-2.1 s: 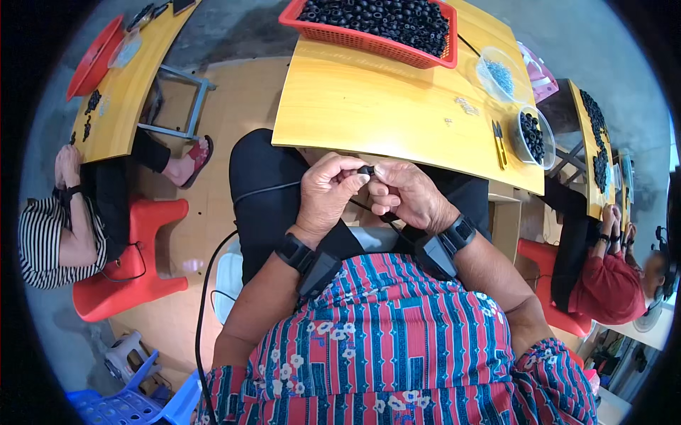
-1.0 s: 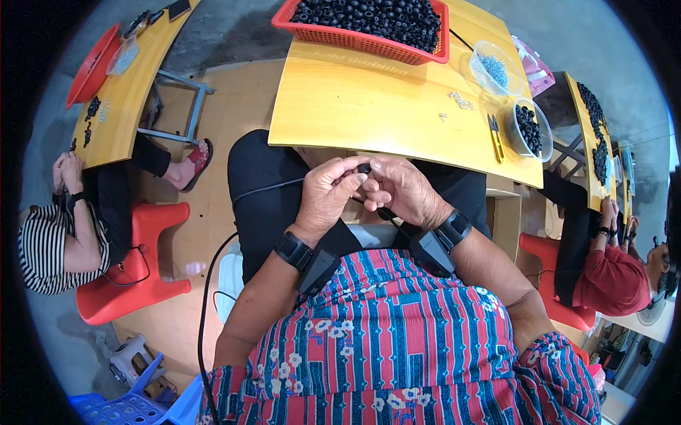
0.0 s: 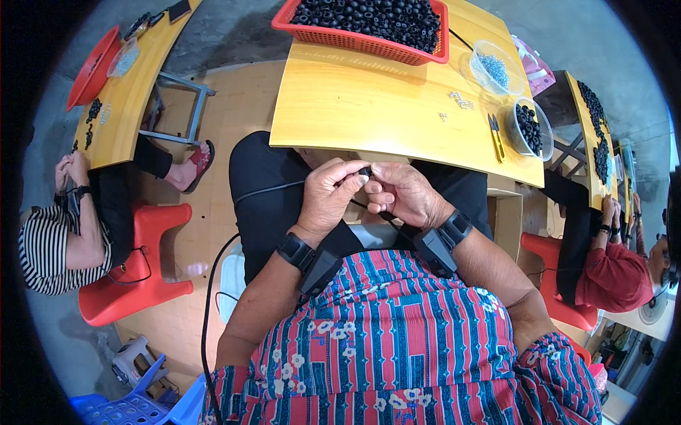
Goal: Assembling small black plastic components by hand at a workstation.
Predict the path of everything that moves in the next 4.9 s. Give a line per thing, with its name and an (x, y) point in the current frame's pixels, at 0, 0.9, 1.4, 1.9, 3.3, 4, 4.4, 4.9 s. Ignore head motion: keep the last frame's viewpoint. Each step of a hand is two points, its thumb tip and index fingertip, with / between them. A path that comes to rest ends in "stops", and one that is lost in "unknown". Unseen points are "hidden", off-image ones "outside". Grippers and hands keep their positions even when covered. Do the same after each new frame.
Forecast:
right hand: (375, 164)/(369, 177) (363, 176)/(354, 176) (374, 160)/(365, 175) (374, 165)/(370, 179) (367, 169)/(357, 174) (373, 162)/(371, 177) (366, 171)/(356, 181) (365, 170)/(356, 180)

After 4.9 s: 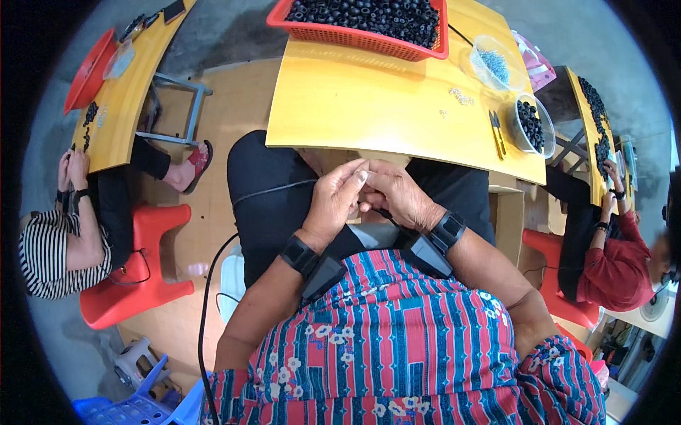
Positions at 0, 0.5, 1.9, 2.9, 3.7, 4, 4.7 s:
left hand: (362, 176)/(367, 163) (360, 180)/(360, 168) (360, 179)/(358, 175) (361, 178)/(358, 173) stops
right hand: (362, 169)/(354, 180) (370, 161)/(366, 178) (370, 163)/(363, 170) (369, 162)/(366, 169) (372, 163)/(366, 169) (370, 163)/(363, 165) (372, 164)/(364, 177)

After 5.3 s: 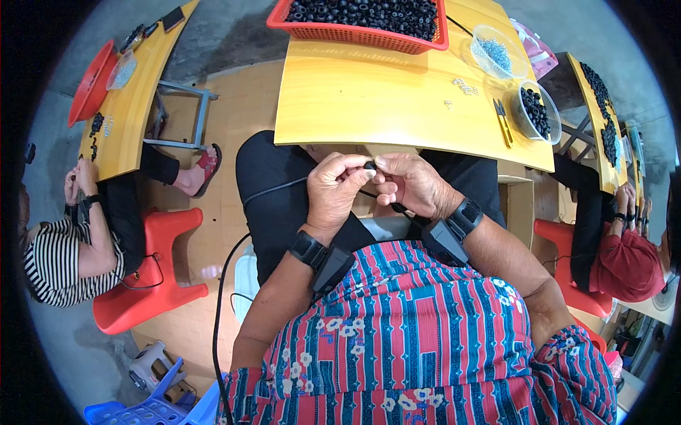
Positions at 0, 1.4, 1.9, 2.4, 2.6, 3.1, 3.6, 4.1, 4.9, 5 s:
left hand: (368, 171)/(367, 163) (375, 179)/(374, 171) (375, 173)/(377, 158) (375, 173)/(378, 159) (372, 172)/(375, 157) (382, 179)/(375, 150) (380, 173)/(373, 149) (371, 170)/(371, 152) (368, 171)/(368, 160) (368, 170)/(368, 158)
right hand: (379, 154)/(377, 171) (383, 161)/(379, 174) (377, 167)/(373, 178) (372, 172)/(370, 178) (373, 170)/(368, 175) (374, 176)/(369, 163) (374, 168)/(366, 157) (385, 156)/(371, 166) stops

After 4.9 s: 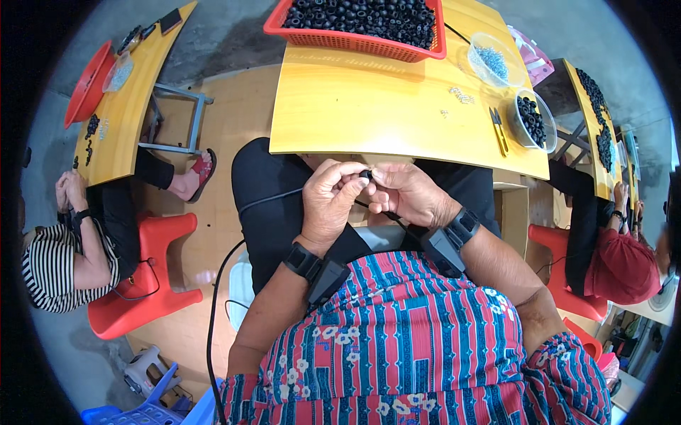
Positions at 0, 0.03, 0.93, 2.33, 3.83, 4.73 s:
black plastic cap: hidden hidden hidden hidden (363, 155) (335, 180)
left hand: (363, 181)/(364, 170) (363, 181)/(364, 168) (363, 181)/(368, 165) (352, 177)/(363, 159) (342, 173)/(352, 163) (330, 180)/(335, 175)
right hand: (377, 168)/(366, 180) (376, 167)/(365, 180) (361, 182)/(354, 184) (462, 70)/(465, 64) (371, 168)/(368, 143) (409, 136)/(408, 128)

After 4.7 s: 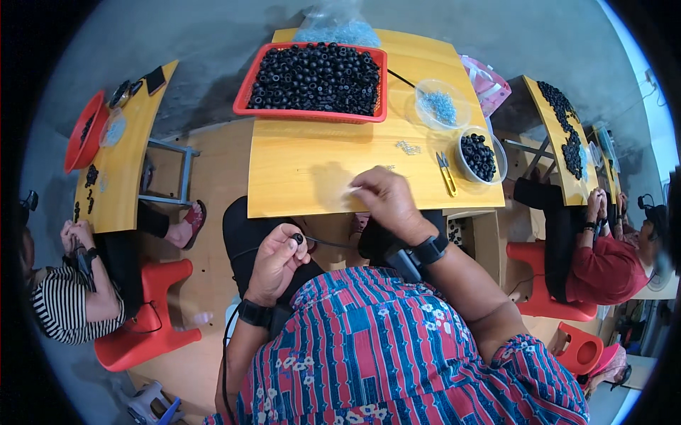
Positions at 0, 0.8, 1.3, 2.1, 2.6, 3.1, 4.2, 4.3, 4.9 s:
black plastic cap: (297, 238) (304, 236) (305, 238) (304, 237) (304, 235) (311, 227) (316, 226) (317, 226) (304, 236)
left hand: (293, 239)/(298, 233) (300, 236)/(305, 232) (301, 239)/(306, 234) (301, 239)/(305, 235) (301, 236)/(307, 232) (305, 229)/(310, 227) (308, 227)/(317, 224) (307, 227)/(319, 221) (300, 237)/(306, 234)
right hand: (358, 193)/(357, 186) (392, 175)/(396, 175) (399, 170)/(397, 166) (399, 164)/(401, 163) (393, 170)/(394, 168) (327, 224)/(328, 222) (322, 218)/(317, 218) (319, 226)/(312, 220) (343, 139)/(337, 131)

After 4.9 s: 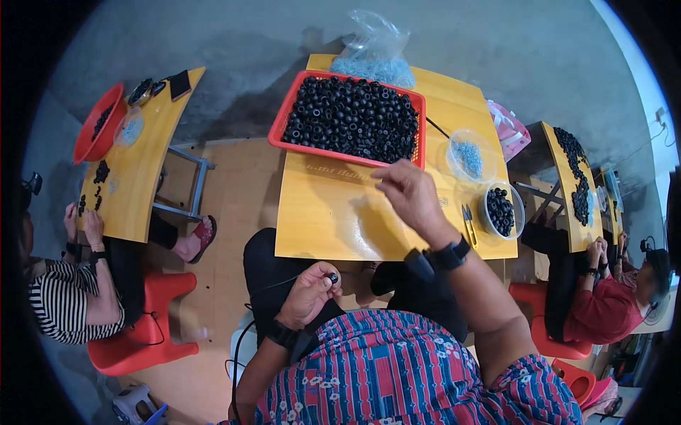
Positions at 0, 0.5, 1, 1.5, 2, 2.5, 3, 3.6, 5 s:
small black plastic insert: hidden hidden hidden (383, 179) (358, 260) (349, 270) (342, 275) stops
right hand: (381, 187)/(377, 178) (369, 154)/(362, 148) (373, 154)/(366, 148) (384, 188)/(379, 172) (367, 263)/(352, 251) (356, 271)/(346, 262) (348, 274)/(340, 268) stops

